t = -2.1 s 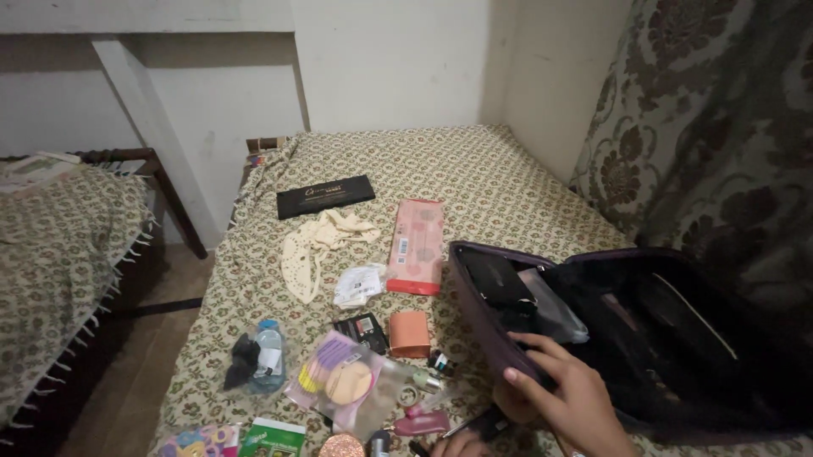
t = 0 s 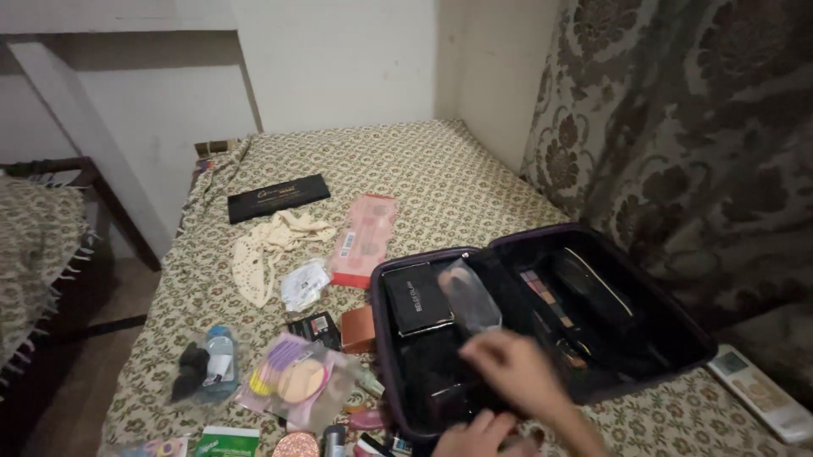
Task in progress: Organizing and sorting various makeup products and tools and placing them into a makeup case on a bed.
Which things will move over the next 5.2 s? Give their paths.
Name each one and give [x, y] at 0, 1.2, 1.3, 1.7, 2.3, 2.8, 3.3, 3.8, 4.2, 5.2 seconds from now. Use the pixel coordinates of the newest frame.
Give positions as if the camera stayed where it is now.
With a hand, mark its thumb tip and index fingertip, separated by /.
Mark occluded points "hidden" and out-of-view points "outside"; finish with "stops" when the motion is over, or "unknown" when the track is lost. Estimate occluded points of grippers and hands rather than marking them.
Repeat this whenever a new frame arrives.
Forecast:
purple makeup case with black lining: [533, 330] [534, 325] [533, 325] [534, 323] [538, 316] [538, 313] [539, 319] stops
black pouch with gold zipper: [592, 292] [496, 291] [483, 304] [491, 270] [482, 272] [503, 259] [530, 249] [439, 349] [437, 346] [474, 354]
left hand: [512, 455]/[518, 427] [477, 416]/[457, 372] [471, 416]/[451, 373] [466, 378]/[442, 355] [455, 344]/[442, 338] [466, 356]/[458, 337] [474, 353]/[468, 338] [507, 408]/[516, 375] [504, 408]/[493, 379] [444, 410]/[445, 363]
right hand: [472, 353]/[472, 351] [523, 326]/[540, 294] [516, 338]/[523, 298] [527, 317]/[532, 283] [516, 319]/[518, 287] [532, 304]/[538, 276] [547, 297]/[552, 271] [495, 342]/[465, 307] [483, 340]/[458, 323] [499, 398]/[492, 334]

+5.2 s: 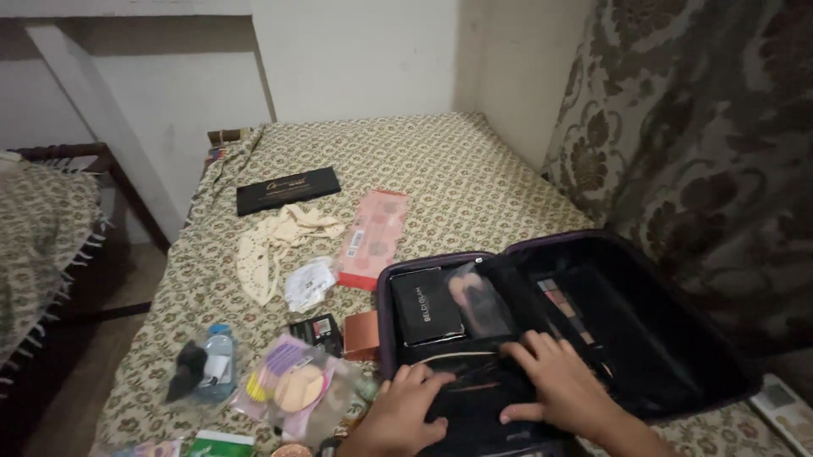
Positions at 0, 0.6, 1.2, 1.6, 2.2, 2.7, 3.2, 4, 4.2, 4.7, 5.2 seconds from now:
black pouch with gold zipper: [476, 383] [478, 390] [483, 395] [473, 389] [474, 380] [471, 366] [472, 381] [468, 373] [466, 379] [486, 381] [490, 382]
left hand: [442, 431]/[447, 379] [457, 416]/[432, 358] [443, 370]/[436, 365] [449, 400]/[455, 378] [470, 409]/[443, 412] [463, 391]/[443, 402] [468, 411]/[458, 355] [468, 399]/[449, 352] [471, 399]/[450, 354] [490, 399]/[470, 341] [493, 409]/[480, 350]
right hand: [503, 423]/[499, 351] [514, 412]/[513, 346] [520, 341]/[524, 338] [491, 438]/[488, 374] [485, 399]/[507, 395] [472, 417]/[487, 381] [468, 397]/[485, 406] [470, 387]/[463, 344] [470, 389]/[462, 345] [572, 342]/[591, 317] [612, 363]/[630, 359]

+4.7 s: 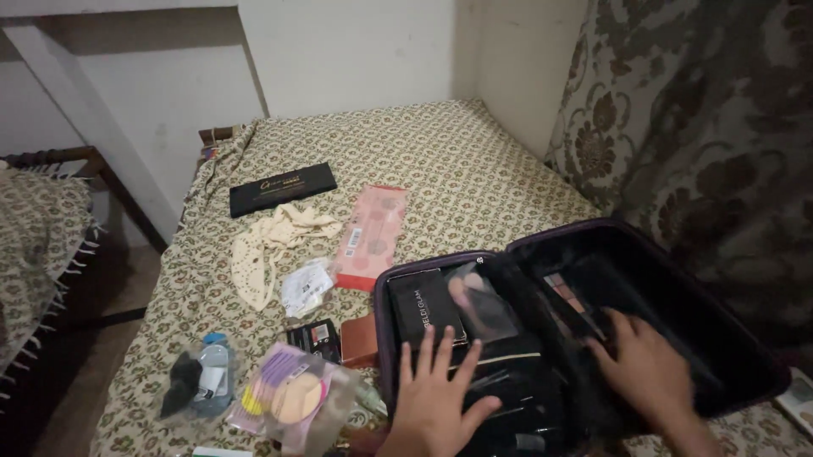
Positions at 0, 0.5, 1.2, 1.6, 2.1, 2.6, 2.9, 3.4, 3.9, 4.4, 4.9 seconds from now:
purple makeup case with black lining: [561, 340] [561, 340] [561, 340] [559, 329] [552, 327] [542, 329] [537, 322] [533, 321] [535, 323] [537, 323] [518, 321]
left hand: [497, 403]/[475, 342] [501, 413]/[485, 351] [435, 334]/[415, 307] [385, 305]/[392, 289] [432, 344]/[426, 312] [434, 359]/[416, 317] [433, 356]/[414, 316] [440, 360]/[409, 318] [436, 363]/[407, 322] [437, 364]/[398, 319] [436, 369]/[399, 321]
right hand: [582, 339]/[601, 312] [624, 359]/[642, 353] [425, 416]/[421, 372] [418, 451]/[411, 389] [418, 440]/[401, 409] [481, 280]/[485, 273] [464, 260]/[481, 259] [469, 254]/[483, 258] [474, 252]/[487, 259] [480, 257]/[493, 253] [375, 286]/[392, 284]

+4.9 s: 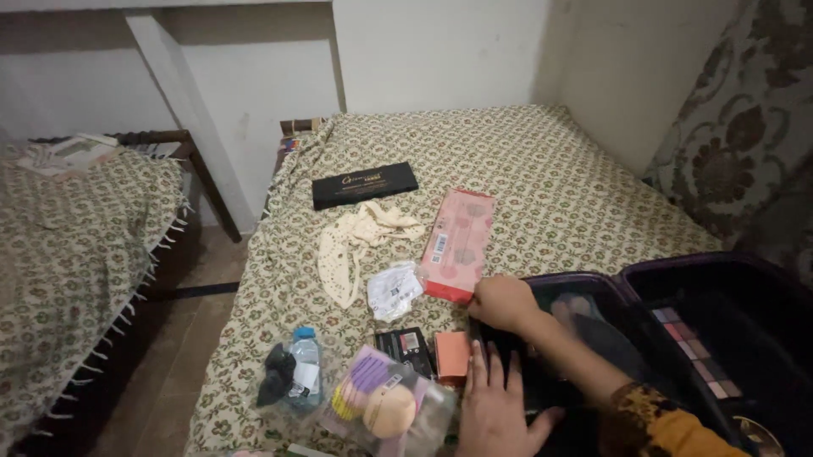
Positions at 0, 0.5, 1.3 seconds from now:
purple makeup case with black lining: [661, 373] [667, 372] [721, 398]
left hand: [557, 414]/[507, 350] [489, 381]/[471, 343] [522, 414]/[499, 360]
right hand: [472, 305]/[488, 304] [491, 366]/[498, 357] outside

